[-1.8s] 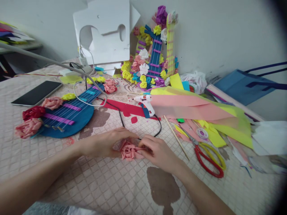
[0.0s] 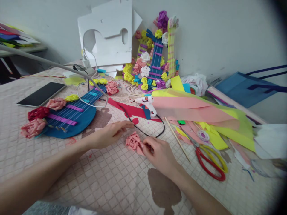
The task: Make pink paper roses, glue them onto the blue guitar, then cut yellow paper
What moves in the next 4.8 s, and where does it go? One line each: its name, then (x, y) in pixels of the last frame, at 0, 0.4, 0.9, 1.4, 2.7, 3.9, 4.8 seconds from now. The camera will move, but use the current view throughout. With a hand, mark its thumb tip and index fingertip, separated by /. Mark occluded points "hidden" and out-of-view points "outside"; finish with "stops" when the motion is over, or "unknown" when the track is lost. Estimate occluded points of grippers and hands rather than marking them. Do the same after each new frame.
pink paper rose with loose tail: (133, 142) (132, 142) (132, 142) (132, 142) (137, 137) stops
thin wooden stick: (178, 140) (178, 140) (182, 132) (150, 144) (152, 146) (146, 144) (145, 150)
left hand: (124, 132)/(135, 127) (129, 131)/(133, 127) (126, 129)/(130, 127) (123, 144)/(131, 133) (139, 153)/(143, 154) (131, 153)/(135, 151) (137, 150)/(139, 149)
right hand: (143, 145)/(144, 150) (171, 128)/(172, 131) (178, 130)/(179, 132) (145, 146)/(149, 148) (145, 145)/(147, 150) (150, 146)/(147, 147) (146, 153)/(143, 152)

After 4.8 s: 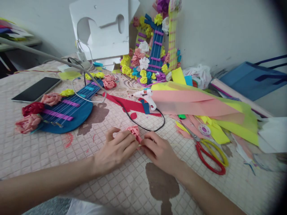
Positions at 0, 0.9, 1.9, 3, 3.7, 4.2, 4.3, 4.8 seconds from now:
pink paper rose with loose tail: (134, 132) (131, 133) (130, 134) (128, 136) (128, 137) (128, 138) stops
left hand: (134, 145)/(137, 143) (132, 149)/(135, 146) (131, 148)/(131, 147) (127, 152)/(131, 149) (124, 151)/(129, 150) stops
right hand: (143, 147)/(141, 147) (140, 148)/(138, 148) (137, 149)/(135, 148) (136, 151)/(133, 151) (134, 150)/(132, 151) (135, 150)/(132, 152) (134, 150)/(132, 152) (135, 150)/(131, 149)

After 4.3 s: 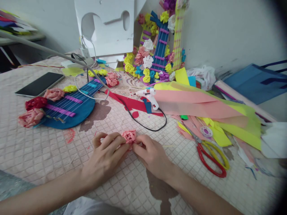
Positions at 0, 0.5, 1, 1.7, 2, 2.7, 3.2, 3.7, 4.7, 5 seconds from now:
thin wooden stick: (142, 147) (142, 148) (143, 147) (142, 146) (141, 146) (142, 146) (141, 147) (141, 147) (178, 127) (158, 125)
left hand: (127, 149)/(130, 147) (125, 151)/(129, 147) (125, 150)/(128, 149) (125, 150)/(127, 147) (122, 149)/(123, 150) (124, 150)/(127, 149) (124, 151)/(129, 150) (123, 151)/(130, 149) (121, 142)/(126, 142) (117, 142)/(123, 142)
right hand: (136, 149)/(133, 150) (136, 148)/(133, 148) (136, 147)/(133, 148) (135, 147)/(133, 149) (136, 148)/(133, 150) (135, 148)/(132, 149) (134, 148)/(132, 151) (134, 149)/(132, 149) (179, 131)/(180, 134) (175, 123)/(177, 123)

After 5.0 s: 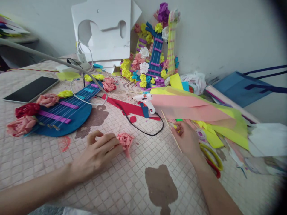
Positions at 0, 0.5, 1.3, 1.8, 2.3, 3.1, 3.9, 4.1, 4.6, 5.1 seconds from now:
pink paper rose with loose tail: (125, 141) (125, 141) (124, 140) (124, 138) (123, 137) stops
white hot glue gun: (146, 101) (144, 100) (150, 136) (143, 145) (141, 145) (140, 144) (144, 142) (146, 140) (153, 109) (146, 98)
left hand: (116, 149)/(122, 148) (113, 148)/(119, 147) (115, 145)/(118, 145) (117, 142)/(117, 143) (117, 143)/(117, 143) (118, 142)/(119, 143) (119, 137)/(119, 137) (120, 138)/(118, 136) (120, 137)/(120, 135) (120, 139)/(121, 135)
right hand: (172, 127)/(174, 126) (145, 109)/(148, 109) (154, 147)/(158, 146) (151, 154)/(151, 152) (150, 154)/(151, 152) (148, 153)/(154, 152) (150, 151)/(158, 151) (151, 151)/(156, 150) (154, 118)/(153, 115) (145, 105)/(147, 102)

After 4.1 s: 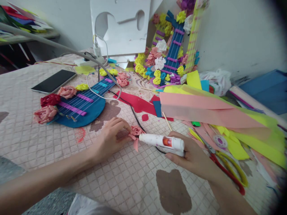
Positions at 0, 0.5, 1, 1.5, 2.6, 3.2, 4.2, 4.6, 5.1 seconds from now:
white hot glue gun: (164, 143) (170, 108) (162, 96) stops
left hand: (132, 135)/(131, 133) (132, 135)/(133, 132) (132, 137)/(133, 132) (133, 137)/(133, 134) (133, 138)/(133, 134) (133, 137)/(134, 134) (129, 138)/(135, 129) (130, 137)/(135, 128) (130, 140)/(138, 126)
right hand: (165, 154)/(171, 153) (170, 118)/(168, 115) (159, 103)/(160, 100) (167, 110)/(173, 100) (140, 141)/(136, 142) (140, 139)/(135, 133) stops

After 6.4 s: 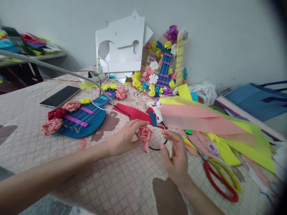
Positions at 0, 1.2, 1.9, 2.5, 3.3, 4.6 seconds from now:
left hand: (142, 139)/(149, 126) (142, 143)/(147, 127) (141, 142)/(145, 123) (143, 145)/(146, 119) (144, 145)/(144, 118) (139, 137)/(141, 116)
right hand: (164, 144)/(165, 132) (164, 147)/(165, 136) (196, 150)/(166, 137) (166, 138)/(149, 141) (159, 137)/(139, 144) (179, 130)/(177, 136)

